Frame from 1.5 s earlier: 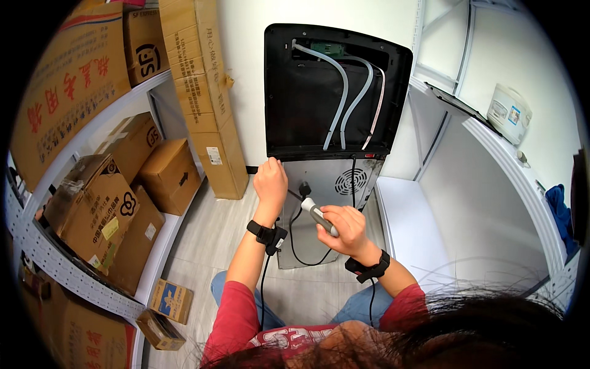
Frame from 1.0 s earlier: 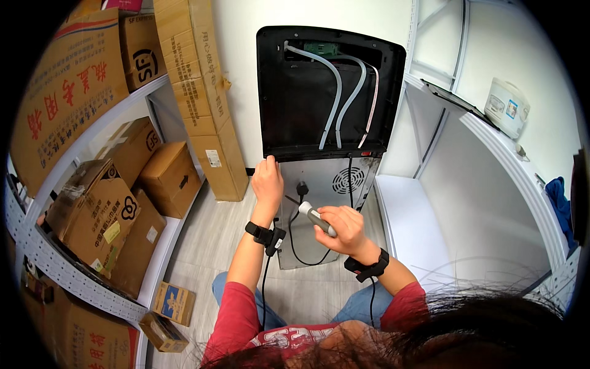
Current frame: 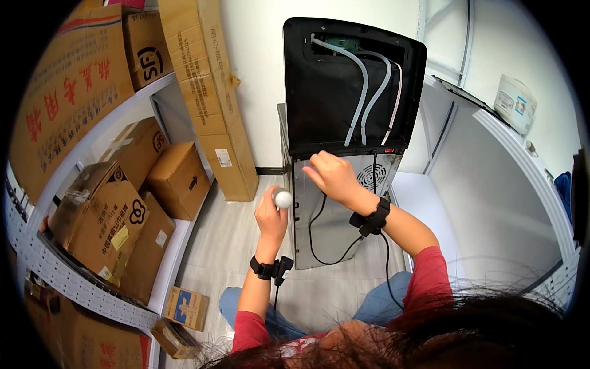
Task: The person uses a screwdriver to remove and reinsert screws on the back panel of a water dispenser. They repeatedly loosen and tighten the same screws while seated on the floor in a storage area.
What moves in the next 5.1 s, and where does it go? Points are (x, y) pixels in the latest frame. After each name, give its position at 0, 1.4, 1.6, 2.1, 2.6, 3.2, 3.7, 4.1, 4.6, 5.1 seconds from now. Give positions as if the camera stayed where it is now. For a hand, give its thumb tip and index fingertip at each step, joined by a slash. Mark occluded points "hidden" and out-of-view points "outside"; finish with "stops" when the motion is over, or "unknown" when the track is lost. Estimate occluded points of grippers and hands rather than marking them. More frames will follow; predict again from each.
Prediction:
gray and white screwdriver: (281, 198) (272, 206) (270, 208) (278, 216) (287, 220) stops
left hand: (287, 196)/(277, 186) (281, 200)/(271, 193) (281, 204)/(271, 196) (290, 207)/(274, 200) (296, 212)/(283, 207) stops
right hand: (305, 171)/(314, 165) (299, 165)/(305, 166) (307, 170)/(304, 165) (298, 160)/(308, 163) (302, 166)/(304, 164) (300, 166)/(300, 163) (299, 163)/(305, 159) (298, 163)/(309, 164) (300, 165)/(303, 164) (308, 167)/(307, 162)

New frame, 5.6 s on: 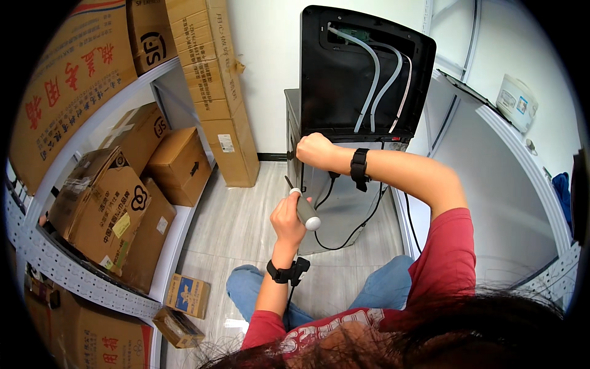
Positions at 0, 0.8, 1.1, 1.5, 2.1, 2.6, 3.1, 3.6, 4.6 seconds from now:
gray and white screwdriver: (302, 206) (309, 194) (335, 191) (345, 186) (346, 183) (345, 180) (345, 182) (344, 179) (346, 177)
left hand: (308, 200)/(297, 194) (305, 194)/(304, 179) (329, 190)/(331, 176) (339, 185)/(341, 171) (340, 183)/(342, 168) (340, 182)/(343, 162) (337, 187)/(341, 170) (342, 179)/(341, 162) (342, 177)/(343, 161)
right hand: (313, 156)/(313, 156) (320, 225)/(315, 197) (336, 211)/(340, 188) (346, 202)/(352, 181) (348, 199)/(353, 178) (347, 195)/(352, 175) (347, 193)/(349, 173) (345, 195)/(352, 179) (347, 191)/(354, 176)

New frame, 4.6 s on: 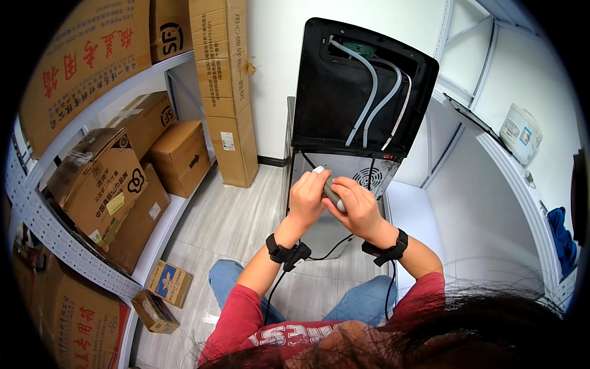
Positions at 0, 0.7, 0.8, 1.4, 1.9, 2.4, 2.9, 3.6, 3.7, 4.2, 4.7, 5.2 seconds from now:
left hand: (326, 187)/(328, 171) (325, 185)/(327, 169) (325, 186)/(327, 170) (324, 185)/(327, 169) (320, 190)/(326, 166) (316, 190)/(320, 169) (317, 190)/(318, 168) (318, 190)/(319, 172) (318, 187)/(317, 171) (313, 186)/(317, 167) (315, 182)/(316, 166) (315, 181)/(318, 163)
right hand: (326, 200)/(334, 187) (326, 200)/(334, 186) (326, 200)/(334, 186) (326, 199)/(334, 185) (326, 200)/(330, 185) (318, 203)/(322, 182) (322, 210)/(321, 188) (320, 205)/(322, 187) (318, 206)/(318, 189) (324, 207)/(323, 188) stops

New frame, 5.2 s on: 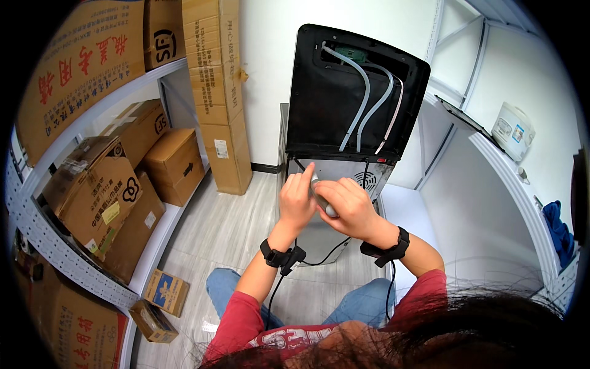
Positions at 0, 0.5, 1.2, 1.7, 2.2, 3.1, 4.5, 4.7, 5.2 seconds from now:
left hand: (310, 186)/(313, 168) (308, 185)/(308, 169) (309, 186)/(309, 167) (311, 184)/(310, 172) (315, 190)/(317, 174) (301, 162)/(283, 140) (291, 159)/(283, 141) stops
right hand: (317, 210)/(320, 189) (317, 208)/(321, 187) (324, 207)/(323, 191) (320, 210)/(319, 194) (322, 205)/(320, 192) (322, 210)/(322, 197) (331, 212)/(325, 193) (328, 210)/(326, 194) (324, 206)/(323, 193)

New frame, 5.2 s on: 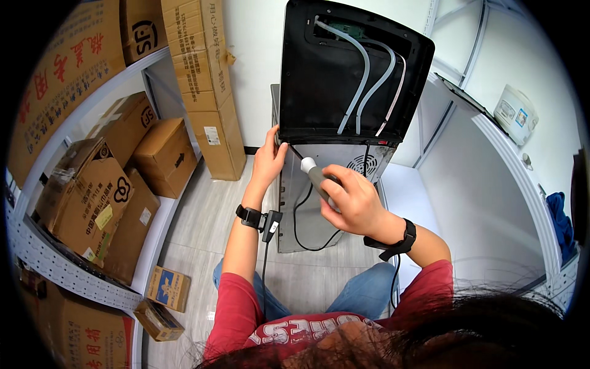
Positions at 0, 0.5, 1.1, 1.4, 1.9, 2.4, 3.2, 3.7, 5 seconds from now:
gray and white screwdriver: (316, 175) (314, 174) (309, 178) (309, 183) (306, 190) (322, 167) (337, 196) (339, 198) (337, 202)
left hand: (285, 143)/(275, 126) (284, 143)/(274, 125) (284, 142)/(274, 126) (284, 142)/(274, 126) (283, 144)/(273, 127) (285, 147)/(280, 141) (285, 145)/(283, 145) (284, 146)/(282, 148) (279, 143)/(270, 142)
right hand: (323, 199)/(322, 186) (325, 202)/(321, 192) (321, 209)/(314, 198) (324, 215)/(315, 214) (322, 222)/(313, 223) (317, 168)/(315, 148) (315, 164)/(309, 142) stops

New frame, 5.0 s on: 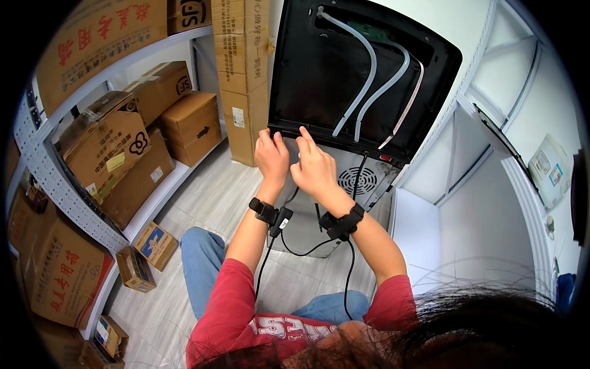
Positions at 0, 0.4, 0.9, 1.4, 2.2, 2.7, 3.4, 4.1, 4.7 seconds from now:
gray and white screwdriver: (317, 208) (316, 211) (288, 172) (265, 158) (261, 154) (263, 153) (266, 153) stops
left hand: (277, 133)/(269, 131) (277, 133)/(271, 134) (286, 177)/(284, 169) (269, 171)/(263, 165) (265, 164)/(259, 155) (266, 164)/(259, 156) (267, 165)/(261, 156) stops
right hand: (301, 165)/(300, 142) (301, 164)/(302, 144) (280, 168)/(287, 152) (284, 143)/(293, 145) (293, 149)/(290, 145) (292, 149)/(291, 144) (286, 139)/(288, 136) (291, 144)/(290, 140) (289, 145)/(291, 142)

